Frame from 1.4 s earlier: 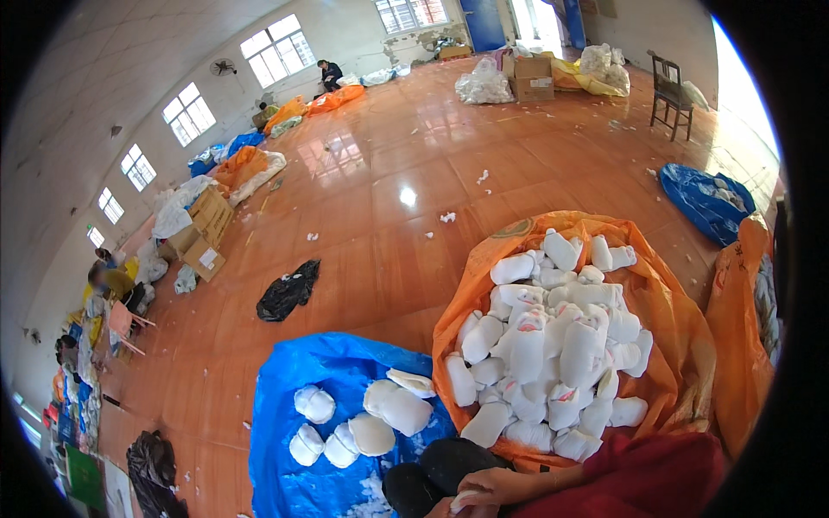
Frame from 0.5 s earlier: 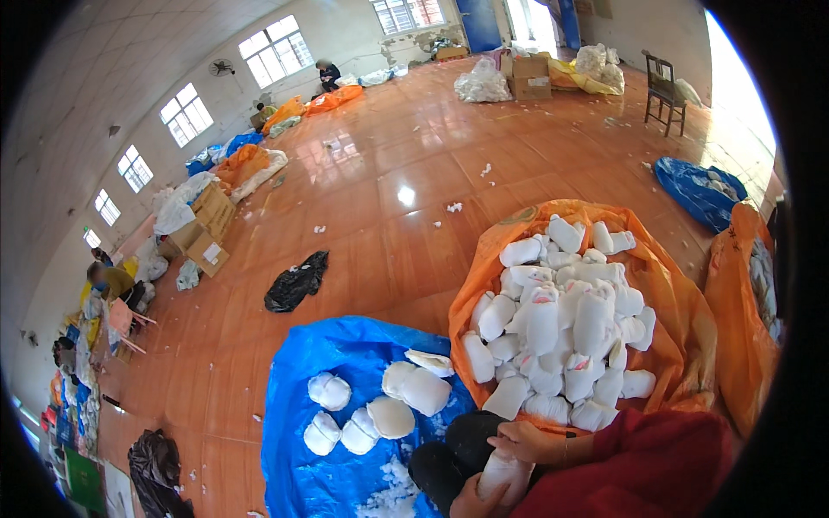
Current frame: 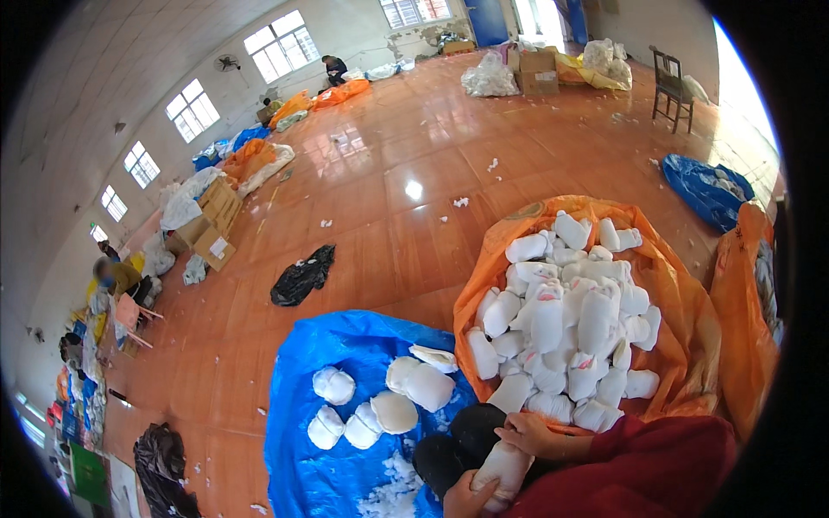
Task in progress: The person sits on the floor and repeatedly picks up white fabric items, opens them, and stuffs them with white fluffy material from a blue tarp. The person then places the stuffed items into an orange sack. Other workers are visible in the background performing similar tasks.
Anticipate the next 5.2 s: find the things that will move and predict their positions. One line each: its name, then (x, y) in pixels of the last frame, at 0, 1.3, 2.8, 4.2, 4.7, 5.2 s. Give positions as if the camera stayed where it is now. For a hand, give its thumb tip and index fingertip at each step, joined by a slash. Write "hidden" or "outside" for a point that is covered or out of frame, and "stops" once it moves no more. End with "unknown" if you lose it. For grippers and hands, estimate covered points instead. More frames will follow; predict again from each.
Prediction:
white plush toy shell with pink ears: (503, 471) (537, 456) (529, 429) (483, 442) (481, 454) (478, 438)
left hand: (495, 478)/(482, 476) (529, 460)/(520, 459) (488, 428)/(483, 437) (461, 476)/(468, 484) (436, 491)/(435, 482) (450, 462)/(438, 461)
right hand: (497, 434)/(511, 432) (540, 410)/(549, 411) (548, 387)/(552, 395) (507, 395)/(522, 403) (503, 405)/(512, 408) (423, 516)/outside

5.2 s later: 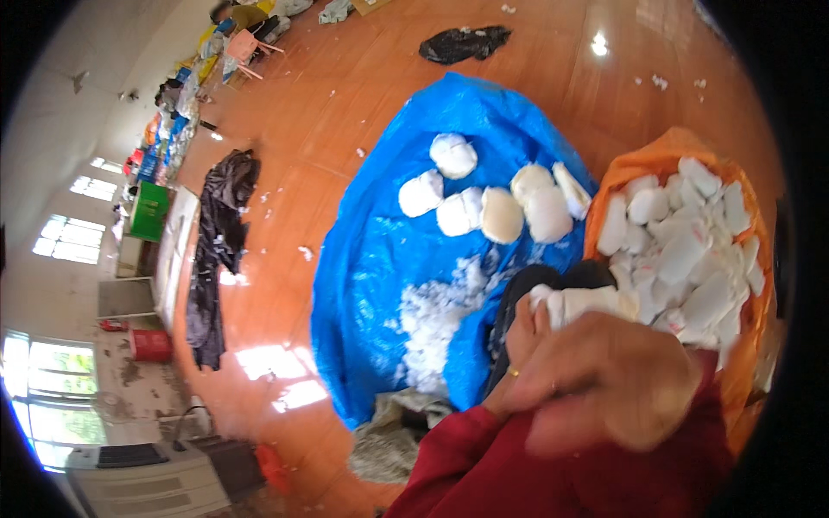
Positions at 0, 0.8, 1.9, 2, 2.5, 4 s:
white plush toy shell with pink ears: (583, 306) (564, 323) (582, 316) (579, 322) (583, 321) (752, 268)
left hand: (544, 306)/(531, 297) (528, 307)/(525, 299) (567, 350)/(572, 332) (563, 356)/(566, 343) (580, 352)/(579, 342) (567, 336)/(567, 334)
right hand: (569, 384)/(529, 360) (595, 321)/(615, 259) (577, 345)/(577, 322) (575, 350)/(574, 331) (585, 347)/(584, 329) (735, 311)/(725, 295)

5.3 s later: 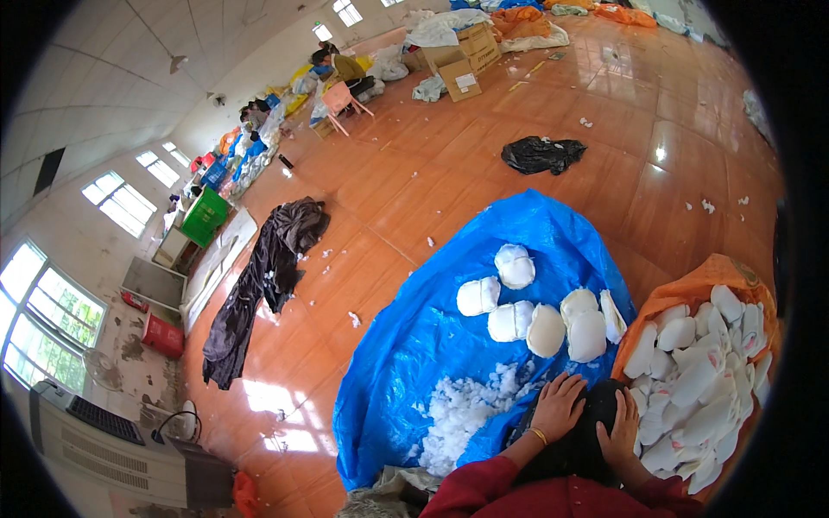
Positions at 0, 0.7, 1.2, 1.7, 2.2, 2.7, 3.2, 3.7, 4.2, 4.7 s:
cream inside-out plush toy shell: (545, 330) (545, 330) (545, 330) (540, 319) (562, 397) (562, 469) (550, 477) (547, 478) (549, 472) (547, 470)
small tuft of white stuffing: hidden hidden hidden hidden hidden hidden (520, 444) (525, 453) (530, 462) (500, 444)
left hand: (581, 401)/(583, 379) (561, 384)/(562, 375) (533, 355)/(518, 358) (528, 335)/(524, 327) (529, 430)/(542, 420) (556, 459)/(573, 434) (519, 448)/(522, 440) (540, 464)/(555, 457) (531, 463)/(534, 453) (509, 443)/(511, 439)
right hand: (602, 427)/(621, 392) (602, 432)/(622, 397) (608, 439)/(627, 403) (609, 437)/(628, 401) (614, 382)/(599, 360) (565, 466)/(568, 412) (561, 475)/(556, 434) (550, 476)/(548, 435) (557, 471)/(551, 433) (557, 470)/(552, 431)

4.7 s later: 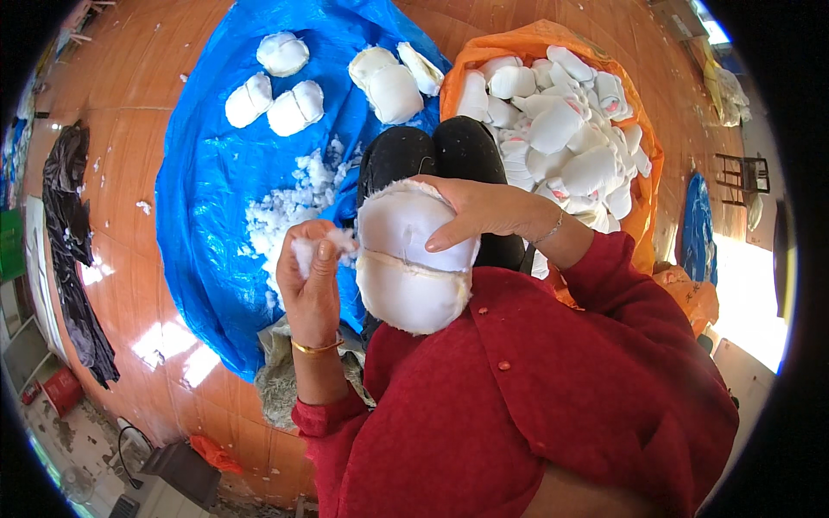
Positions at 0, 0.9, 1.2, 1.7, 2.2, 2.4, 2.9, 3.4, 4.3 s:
cream inside-out plush toy shell: (414, 258) (413, 254) (414, 202) (387, 211) (405, 235) (446, 191) (442, 170) (432, 169) (439, 193)
small tuft of white stuffing: (320, 249) (343, 259) (273, 259) hidden hidden hidden hidden hidden hidden
left hand: (331, 241)/(333, 233) (362, 248)/(351, 233) (288, 247)/(279, 245) (386, 254)/(384, 218) (287, 217)/(308, 221) (292, 237)/(290, 228) (386, 222)/(364, 211) (373, 211)/(352, 201) (478, 255)/(466, 202)
right hand: (428, 252)/(392, 202) (447, 241)/(402, 180) (460, 166)/(433, 140) (427, 158)/(403, 160) (455, 220)/(440, 174) (509, 164)/(476, 142) (506, 154)/(477, 134) (495, 157)/(472, 129) (480, 187)/(481, 145)

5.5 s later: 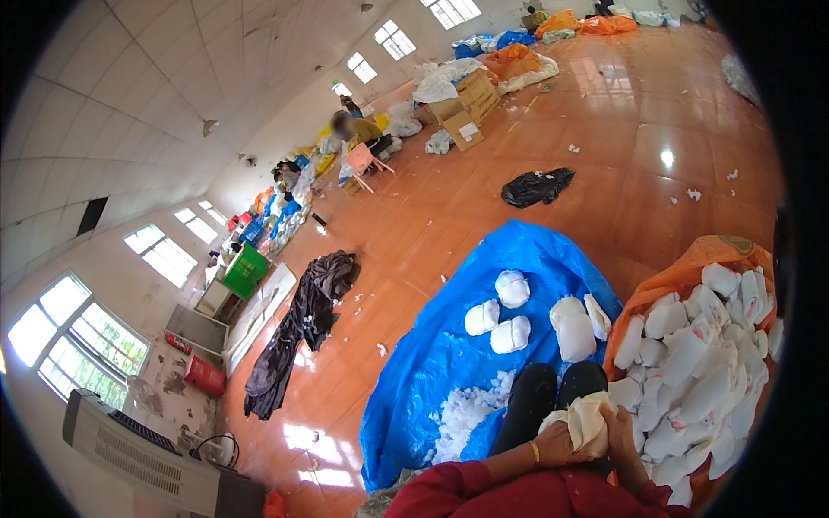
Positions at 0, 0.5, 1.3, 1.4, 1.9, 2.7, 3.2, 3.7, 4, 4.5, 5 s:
cream inside-out plush toy shell: (580, 423) (598, 423) (569, 417) (568, 417) (565, 427) (583, 405) (570, 420) (570, 414) (563, 421) (560, 455) (569, 463)
left hand: (589, 460)/(594, 428) (605, 471)/(614, 435) (576, 440)/(594, 416) (572, 441)/(585, 419) (563, 446)/(573, 434) (580, 433)/(588, 412) (561, 441)/(567, 422) (563, 442)/(568, 421) (555, 442)/(564, 424) (549, 457)/(562, 446) (560, 464)/(571, 457)
right hand: (604, 409)/(597, 409) (616, 402)/(611, 410) (602, 410)/(605, 412) (598, 405)/(603, 414) (571, 418)/(596, 410) (602, 393)/(603, 393) (573, 439)/(583, 419) (593, 414)/(578, 418) (582, 432)/(579, 438) (562, 434)/(564, 434) (565, 458)/(566, 454)

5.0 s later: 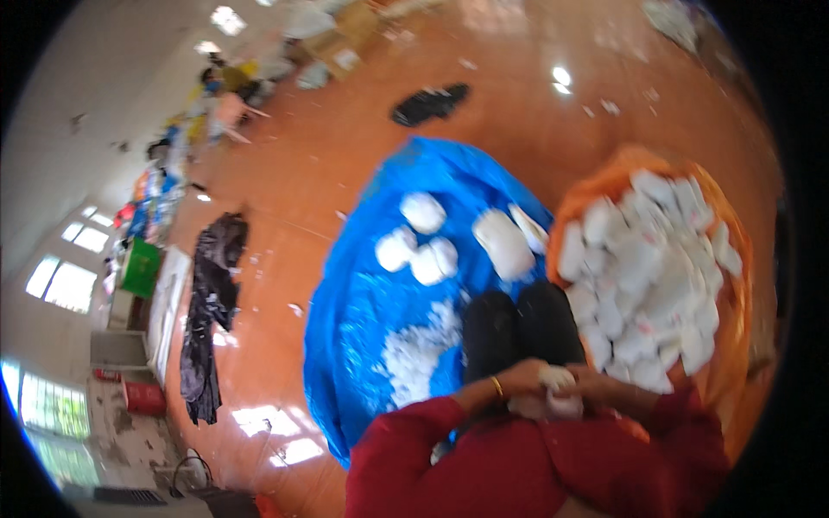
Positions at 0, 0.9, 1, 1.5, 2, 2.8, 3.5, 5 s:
cream inside-out plush toy shell: (554, 391) (545, 401) (546, 400) (552, 395) (545, 397) (536, 391) (526, 380) (515, 389)
left hand: (544, 394)/(551, 383) (533, 388)/(531, 379) (532, 385)/(529, 377) (547, 400)/(541, 376) (537, 394)/(524, 386) (532, 400)/(520, 389) (518, 383)/(509, 374) (504, 398)/(499, 386)
right hand: (553, 390)/(547, 382) (546, 396)/(548, 381) (544, 391)/(544, 382) (554, 374)/(561, 365) (555, 400)/(545, 378) (539, 411)/(549, 376) (537, 392)/(530, 362) (518, 400)/(519, 379)

